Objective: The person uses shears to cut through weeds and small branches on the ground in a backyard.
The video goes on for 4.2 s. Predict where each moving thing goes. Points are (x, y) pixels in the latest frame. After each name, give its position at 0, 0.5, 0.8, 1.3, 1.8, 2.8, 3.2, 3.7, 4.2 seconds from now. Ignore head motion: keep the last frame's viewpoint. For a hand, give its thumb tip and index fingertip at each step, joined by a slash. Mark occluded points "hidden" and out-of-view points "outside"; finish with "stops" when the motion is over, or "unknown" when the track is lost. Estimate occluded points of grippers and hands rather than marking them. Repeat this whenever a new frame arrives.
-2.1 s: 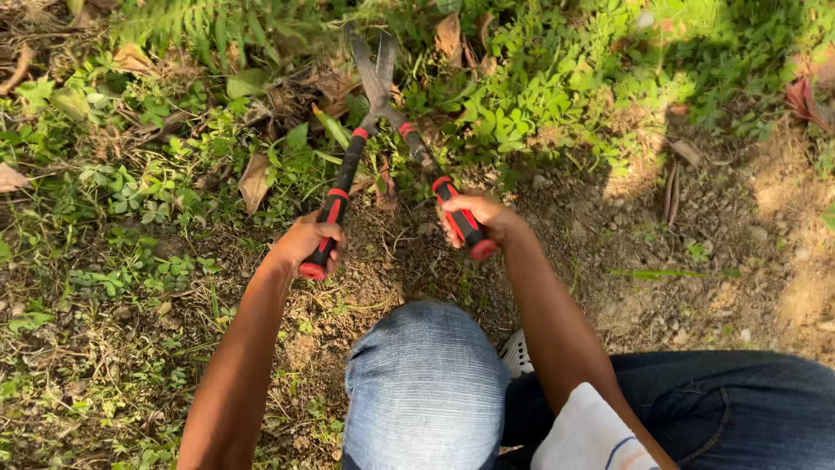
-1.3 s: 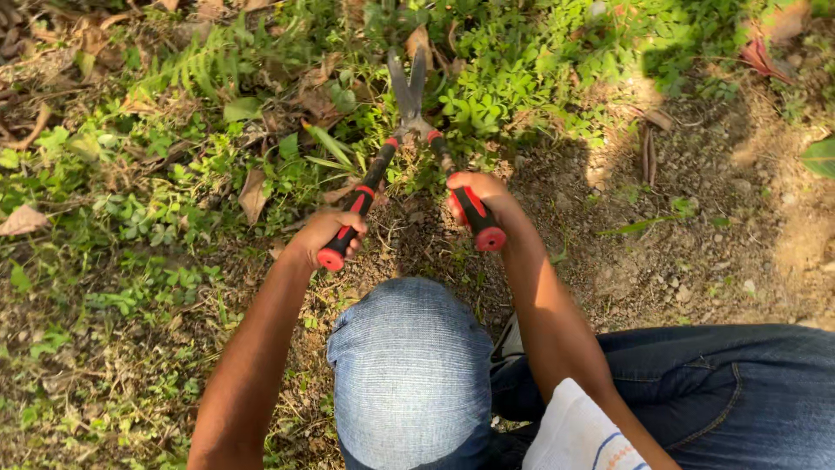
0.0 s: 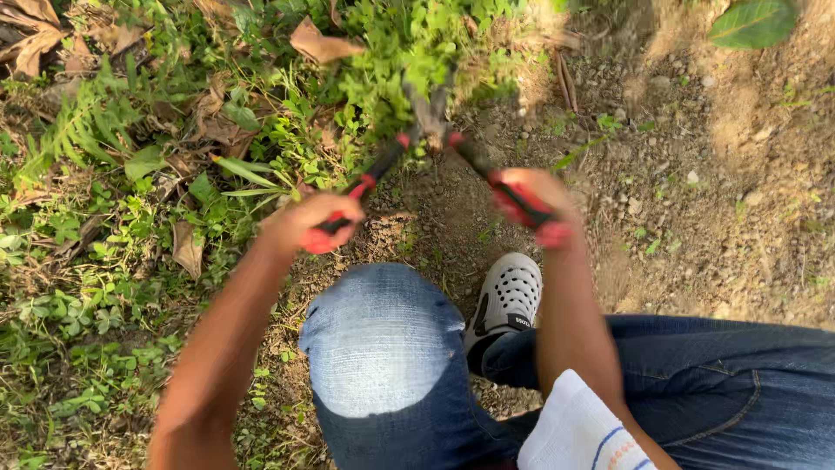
hedge shears with red and black handles: (432, 128) (426, 108) (440, 94) (462, 89) (449, 111) (411, 166) (457, 157) (475, 134) (422, 150)
left hand: (356, 216)/(343, 230) (405, 198)/(402, 203) (344, 214)/(353, 194) (439, 173)/(433, 173) (421, 184)/(418, 188) (276, 288)/(282, 269) (341, 256)/(344, 244) (384, 220)/(388, 223) (375, 221)/(366, 225)
right hand: (504, 179)/(496, 184) (437, 166)/(439, 175) (527, 177)/(519, 174) (482, 138)/(479, 145) (455, 154)/(454, 163) (461, 222)/(456, 212) (500, 204)/(501, 209) (484, 175)/(484, 179) (463, 202)/(461, 188)

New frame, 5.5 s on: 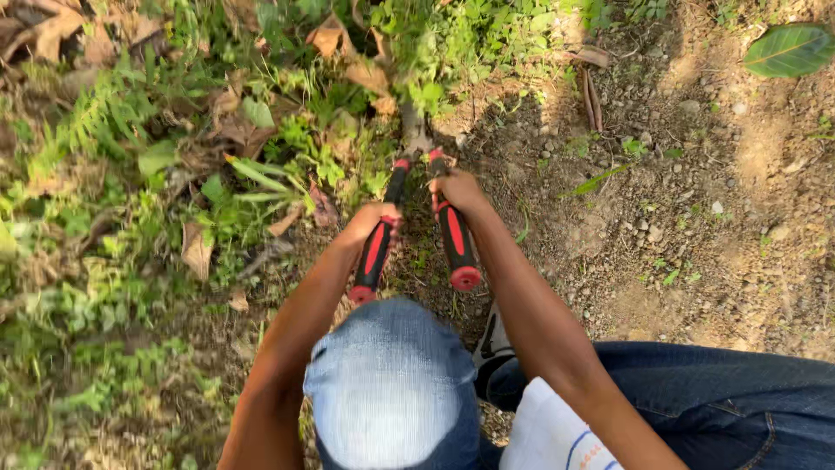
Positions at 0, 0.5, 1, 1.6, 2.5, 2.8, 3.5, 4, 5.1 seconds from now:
hedge shears with red and black handles: (416, 141) (418, 118) (461, 113) (449, 119) (462, 102) (481, 103) (437, 124) (430, 103) (453, 100)
left hand: (396, 208)/(390, 214) (397, 189)/(393, 198) (439, 182)/(439, 187) (432, 204)/(431, 210) (404, 209)/(400, 204) (428, 175)/(424, 178) (373, 205)/(371, 209) (395, 186)/(391, 186) (422, 188)/(418, 190)
right hand: (432, 181)/(432, 180) (454, 166)/(453, 165) (473, 150)/(469, 159) (489, 196)/(490, 200) (525, 194)/(520, 189) (544, 158)/(536, 176) (532, 171)/(518, 175) (497, 152)/(483, 158) (464, 178)/(463, 186)

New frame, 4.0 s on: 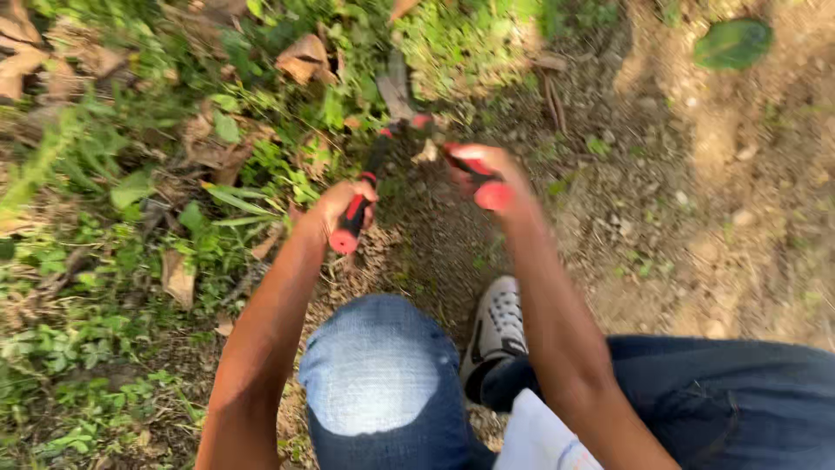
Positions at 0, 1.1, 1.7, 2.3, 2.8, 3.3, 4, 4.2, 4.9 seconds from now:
hedge shears with red and black handles: (401, 115) (424, 109) (443, 83) outside outside outside outside outside outside
left hand: (374, 197)/(370, 196) (401, 197)/(398, 198) (401, 158)/(398, 160) (548, 124)/(539, 134) (825, 35)/(800, 62) outside outside outside (581, 27)/(577, 40)
right hand: (467, 158)/(455, 164) (440, 184)/(440, 192) (446, 122)/(453, 125) (739, 24)/(730, 42) outside outside outside outside outside

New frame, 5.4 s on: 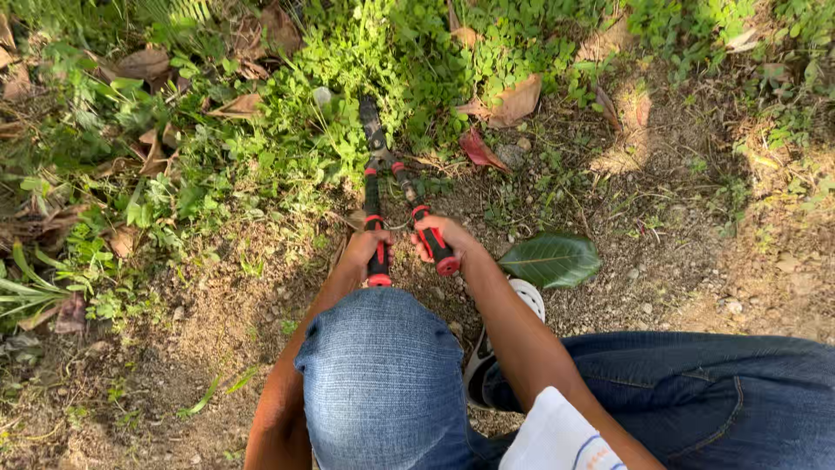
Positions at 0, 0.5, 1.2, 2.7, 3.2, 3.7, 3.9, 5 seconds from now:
hedge shears with red and black handles: (380, 153) (441, 101) (466, 134) (433, 163) (424, 148) (397, 144) (386, 138) (393, 139)
left hand: (389, 238)/(389, 241) (379, 215)/(378, 199) (446, 213)/(447, 205) (367, 243)/(366, 240) (396, 222)/(395, 220) (350, 248)/(352, 236) (378, 223)/(376, 226) (388, 218)/(387, 214)
right hand: (419, 224)/(421, 229) (533, 193)/(520, 185) (469, 203)/(467, 207) (496, 195)/(501, 212) (472, 190)/(470, 197) (489, 191)/(488, 191) (429, 184)/(433, 195) (430, 190)/(435, 199)

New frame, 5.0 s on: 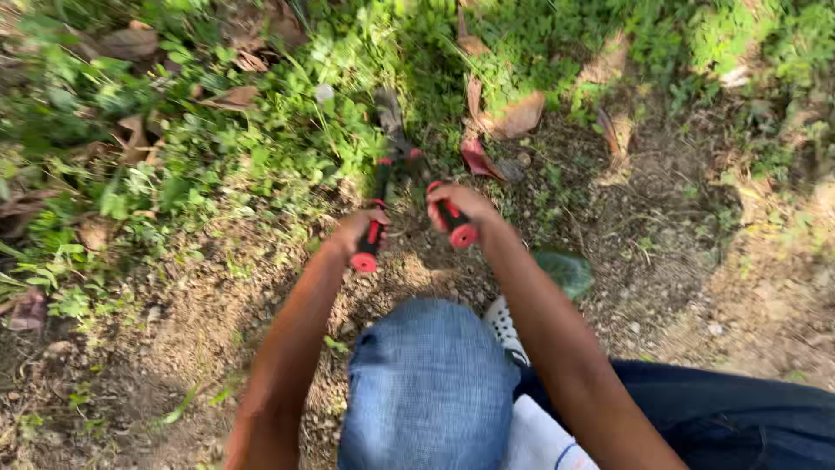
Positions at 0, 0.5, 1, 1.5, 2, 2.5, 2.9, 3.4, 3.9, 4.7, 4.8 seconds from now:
hedge shears with red and black handles: (397, 142) (451, 100) (485, 98) (481, 96) (507, 136) (510, 125) (504, 127) (529, 127) (548, 95) (600, 97) (607, 92)
left hand: (386, 222)/(385, 218) (382, 195)/(379, 195) (450, 172)/(446, 176) (425, 189)/(421, 192) (476, 216)/(472, 214) (473, 197)/(469, 198) (471, 204)/(469, 207) (484, 200)/(479, 195) (483, 158)/(480, 158) (522, 160)/(520, 160) (518, 145)/(513, 146)
right hand: (432, 197)/(436, 206) (550, 169)/(537, 158) (499, 152)/(500, 155) (527, 171)/(520, 168) (522, 200)/(524, 209) (507, 184)/(512, 178) (499, 195)/(498, 201) (561, 190)/(553, 193) (582, 157)/(574, 164) (627, 163)/(618, 168) (658, 169)/(644, 172)

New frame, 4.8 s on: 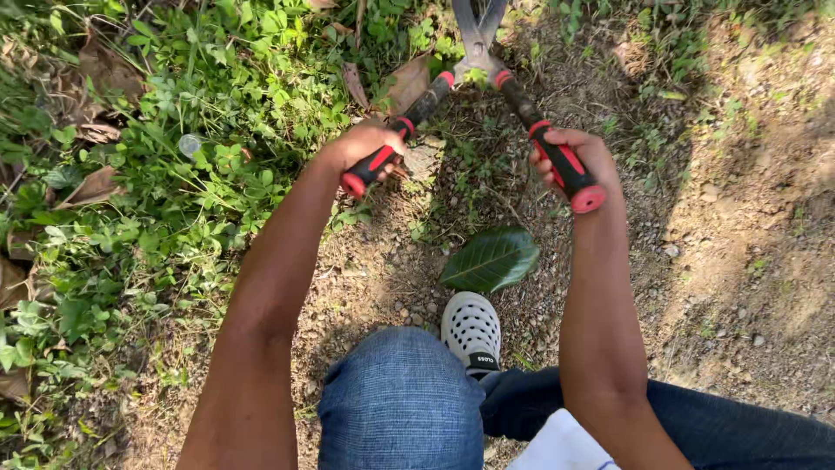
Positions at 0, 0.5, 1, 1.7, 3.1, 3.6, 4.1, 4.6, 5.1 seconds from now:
hedge shears with red and black handles: (476, 60) (371, 112) (210, 204) (311, 163) (328, 135) (311, 137) (254, 163) (279, 181) (294, 188)
left hand: (408, 147)/(405, 147) (336, 209)/(329, 203) (238, 294)/(238, 294) (288, 280)/(287, 267) (300, 224)/(301, 225) (340, 217)/(338, 215) (256, 257)/(259, 259) (320, 270)/(325, 274) (323, 288)/(324, 290)
right hand: (554, 131)/(543, 134) (426, 175)/(426, 169) (272, 246)/(276, 249) (427, 194)/(415, 184) (438, 179)/(420, 174) (360, 205)/(365, 188) (349, 174)/(354, 185) (350, 259)/(354, 265) (343, 278)/(348, 272)

